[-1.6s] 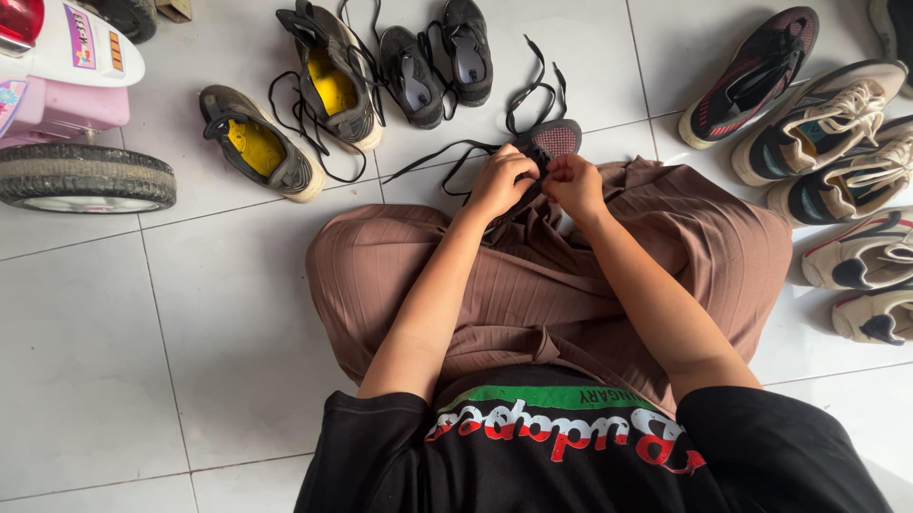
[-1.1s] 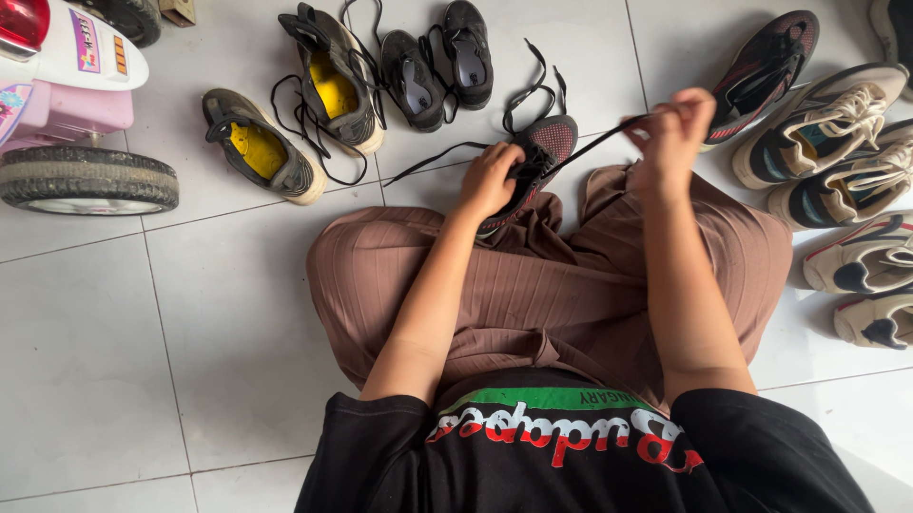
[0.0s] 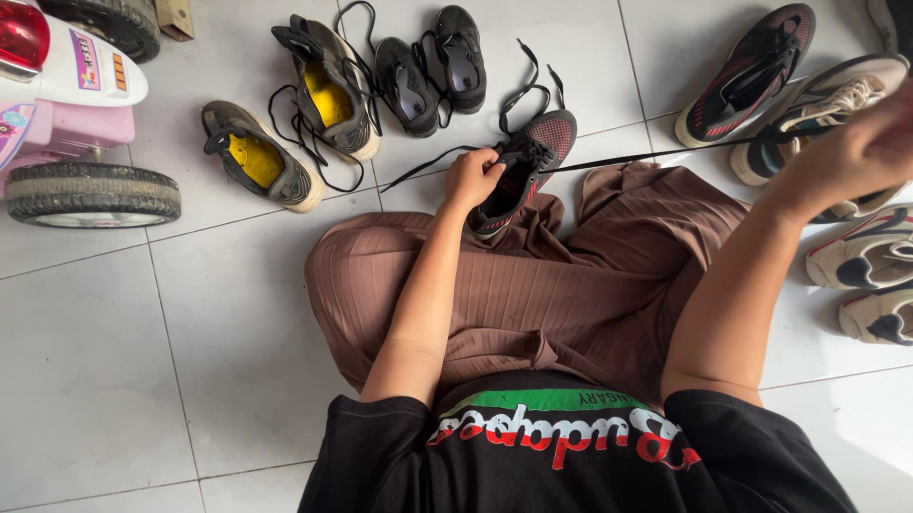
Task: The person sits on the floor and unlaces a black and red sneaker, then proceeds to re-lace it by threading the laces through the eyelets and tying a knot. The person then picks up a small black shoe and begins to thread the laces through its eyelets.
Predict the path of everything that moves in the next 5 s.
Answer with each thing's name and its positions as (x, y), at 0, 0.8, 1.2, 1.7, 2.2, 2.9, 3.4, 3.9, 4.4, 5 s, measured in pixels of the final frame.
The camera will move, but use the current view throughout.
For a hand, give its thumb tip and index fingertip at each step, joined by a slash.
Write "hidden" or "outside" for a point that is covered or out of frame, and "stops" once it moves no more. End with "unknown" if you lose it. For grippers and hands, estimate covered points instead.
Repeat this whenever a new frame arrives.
black and red sneaker: (524, 171) (521, 172) (519, 174) (535, 139) (546, 137) (546, 146) (542, 146) (531, 165) (540, 200) (540, 203)
black lace of the red sneaker: (613, 160) (555, 158) (520, 148) (521, 143) (519, 146) (526, 141) (523, 145) (520, 156) (523, 173) (590, 146)
left hand: (502, 166)/(493, 169) (503, 167)/(502, 159) (502, 166)/(503, 160) (504, 159)/(502, 156) (513, 156)/(516, 153) (516, 158)/(517, 155) (513, 156)/(517, 150) (518, 164)/(518, 157) (523, 182)/(525, 179) (516, 187)/(518, 185)
right hand: (910, 98)/(875, 96) (565, 126)/(575, 105) (533, 163)/(536, 157) (543, 153)/(545, 146) (530, 157)/(536, 150) (558, 134)/(555, 123) (530, 159)/(535, 157) (525, 167)/(535, 159) (535, 169)/(539, 167) (773, 56)/(750, 65)

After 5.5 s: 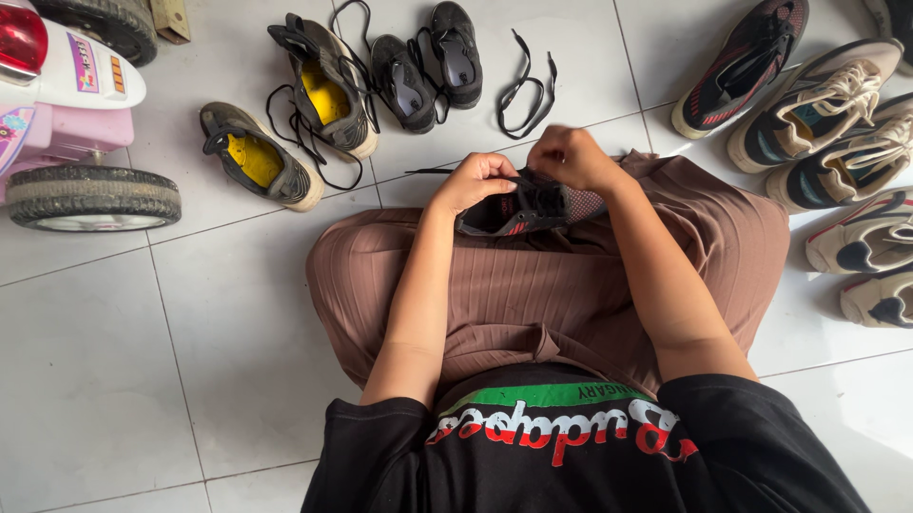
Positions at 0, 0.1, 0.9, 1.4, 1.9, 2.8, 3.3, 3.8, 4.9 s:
black and red sneaker: (531, 202) (529, 202) (532, 200) (531, 195) (525, 194) (531, 199) (519, 178) (516, 159) (507, 170)
black lace of the red sneaker: (529, 177) (529, 162) (532, 154) (590, 139) (514, 168) (508, 175) (505, 160) (564, 142) (518, 154)
left hand: (514, 187)/(515, 182) (515, 187)/(516, 182) (513, 190)/(511, 185) (501, 179)/(493, 173) (506, 207)/(505, 201) (506, 193)/(508, 188) (506, 173)/(509, 171) (511, 167)/(503, 170) (477, 174)/(482, 159)
right hand: (536, 164)/(534, 159) (542, 139)/(541, 135) (570, 125)/(576, 111) (737, 45)/(752, 37) (535, 155)/(529, 149) (519, 185)/(512, 182) (513, 179)/(510, 170) (676, 60)/(677, 70) (537, 189)/(540, 176)

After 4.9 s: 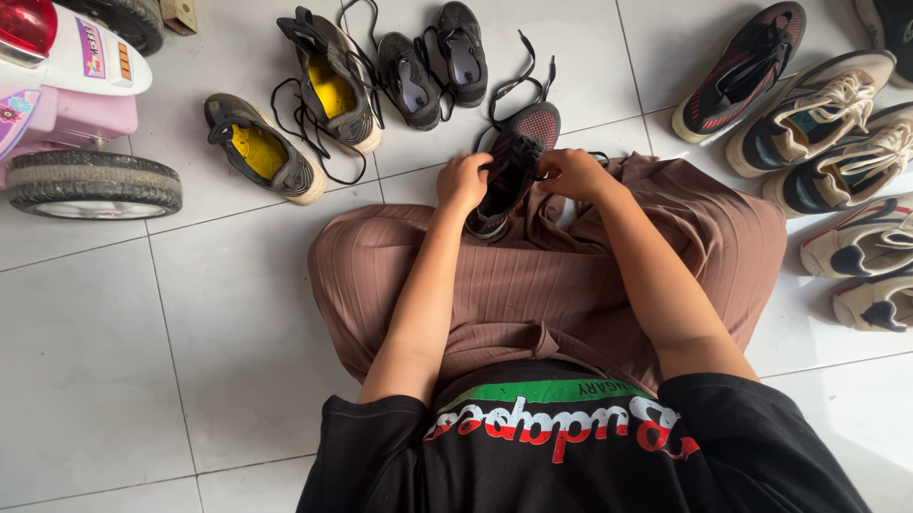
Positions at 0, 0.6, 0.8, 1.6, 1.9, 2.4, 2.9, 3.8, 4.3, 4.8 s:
black lace of the red sneaker: (524, 154) (529, 142) (530, 142) (536, 131) (528, 149) (529, 141) (526, 142) (537, 158) (527, 158) (532, 147)
left hand: (481, 172)/(487, 158) (541, 154)/(540, 150) (536, 147)/(532, 157) (517, 135)/(523, 141) (510, 132)/(516, 132) (523, 143)/(521, 134) (524, 140)/(515, 132) (482, 137)/(459, 115) (512, 160)/(499, 164) (496, 121)/(508, 132)
right hand: (542, 189)/(544, 176) (544, 137)/(536, 120) (542, 129)/(544, 118) (570, 104)/(569, 110) (541, 155)/(542, 146) (543, 143)/(536, 131) (532, 151)/(541, 147) (578, 171)/(583, 155) (542, 174)/(544, 165) (549, 140)/(553, 159)

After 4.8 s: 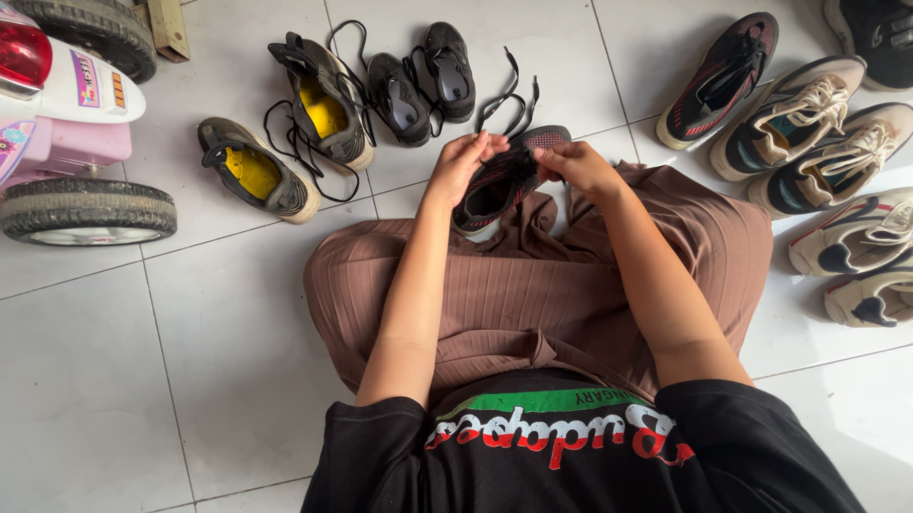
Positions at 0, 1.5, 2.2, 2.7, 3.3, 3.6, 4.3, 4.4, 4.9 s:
left hand: (483, 136)/(495, 146) (509, 164)/(506, 155) (500, 158)/(479, 156) (485, 181)/(468, 156) (489, 175)/(479, 174) (473, 170)/(465, 174) (502, 178)/(481, 174) (498, 172)/(483, 177) (506, 180)/(501, 174)
right hand: (535, 152)/(540, 171) (519, 170)/(515, 157) (533, 162)/(533, 159) (544, 175)/(551, 161) (513, 194)/(523, 210) (525, 194)/(533, 207) (527, 167)/(534, 162) (532, 165)/(522, 151) (522, 174)/(509, 158)

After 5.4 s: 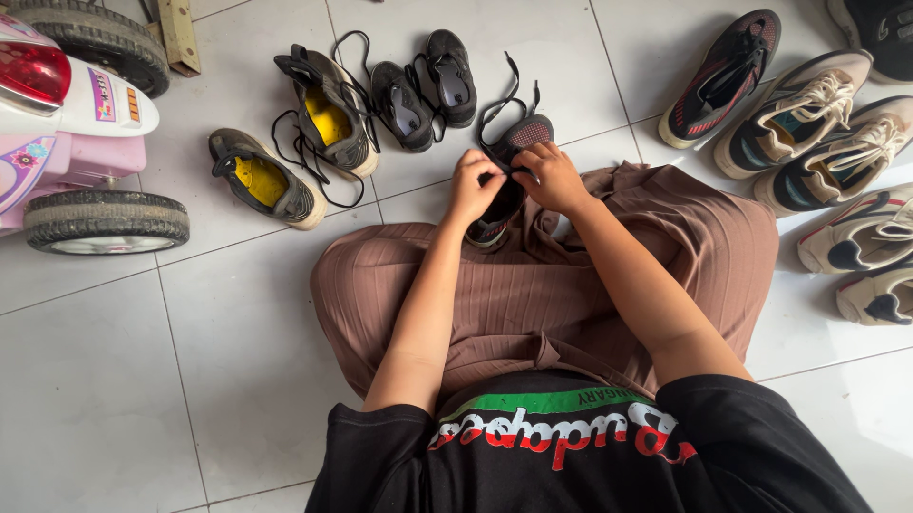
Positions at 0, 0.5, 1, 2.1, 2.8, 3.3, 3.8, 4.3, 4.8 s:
black and red sneaker: (511, 178) (510, 180) (514, 178) (512, 179) (510, 180) (513, 176) (530, 130) (666, 52) (680, 64)
black lace of the red sneaker: (508, 168) (516, 164) (523, 168) (519, 168) (520, 169) (671, 49) stops
left hand: (503, 176)/(498, 174) (478, 175)/(475, 169) (520, 174)/(516, 163) (494, 175)/(484, 182) (490, 185)/(473, 182) (488, 179)/(481, 171) (497, 159)/(491, 152) (626, 94)/(600, 76) (629, 92)/(614, 84)
right hand: (516, 178)/(517, 164) (536, 152)/(532, 144) (530, 179)/(532, 168) (549, 156)/(547, 150) (549, 165)/(565, 155) (522, 197)/(537, 202) (528, 192)/(546, 184) (660, 109)/(657, 110) (678, 93)/(698, 84)

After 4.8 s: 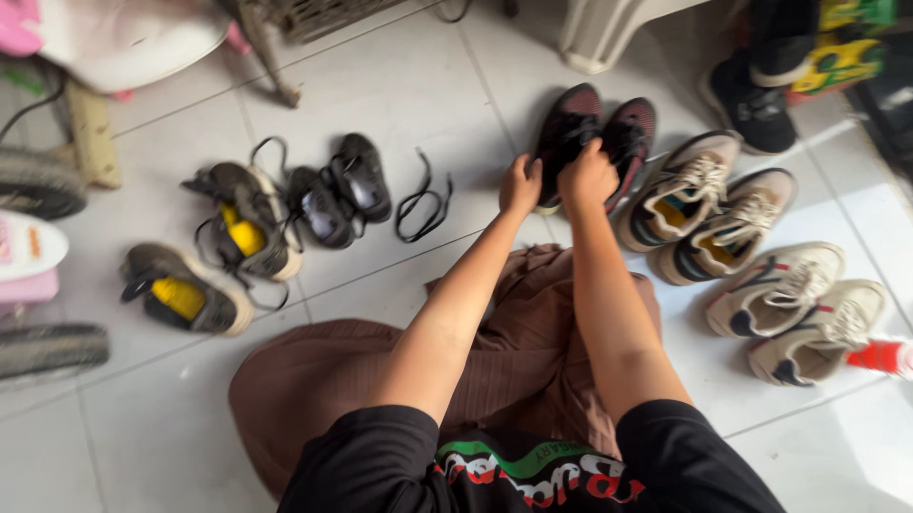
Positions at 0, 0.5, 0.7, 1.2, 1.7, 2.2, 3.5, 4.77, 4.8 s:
black and red sneaker: (565, 140) (523, 140) stops
small black shoe: (362, 177) (359, 177) (364, 195) (359, 221) (374, 226) (372, 247) (394, 240) stops
black shoelace: (422, 201) (422, 201) (417, 214) (418, 249) (415, 253) (416, 260) (438, 235) (424, 225) (421, 222)
left hand: (538, 160)/(526, 154) (414, 210)/(398, 185) (410, 225)/(404, 218) (396, 233)/(392, 240) (391, 230)/(395, 226) (395, 242)/(396, 239) (419, 247)/(422, 240) stops
right hand: (577, 159)/(592, 151) (430, 232)/(429, 203) (432, 264)/(439, 245) (443, 229)/(457, 217) (446, 226)/(443, 220) (437, 227)/(439, 225) (428, 247)/(430, 241) (495, 147)/(491, 157) (500, 140)/(496, 150)

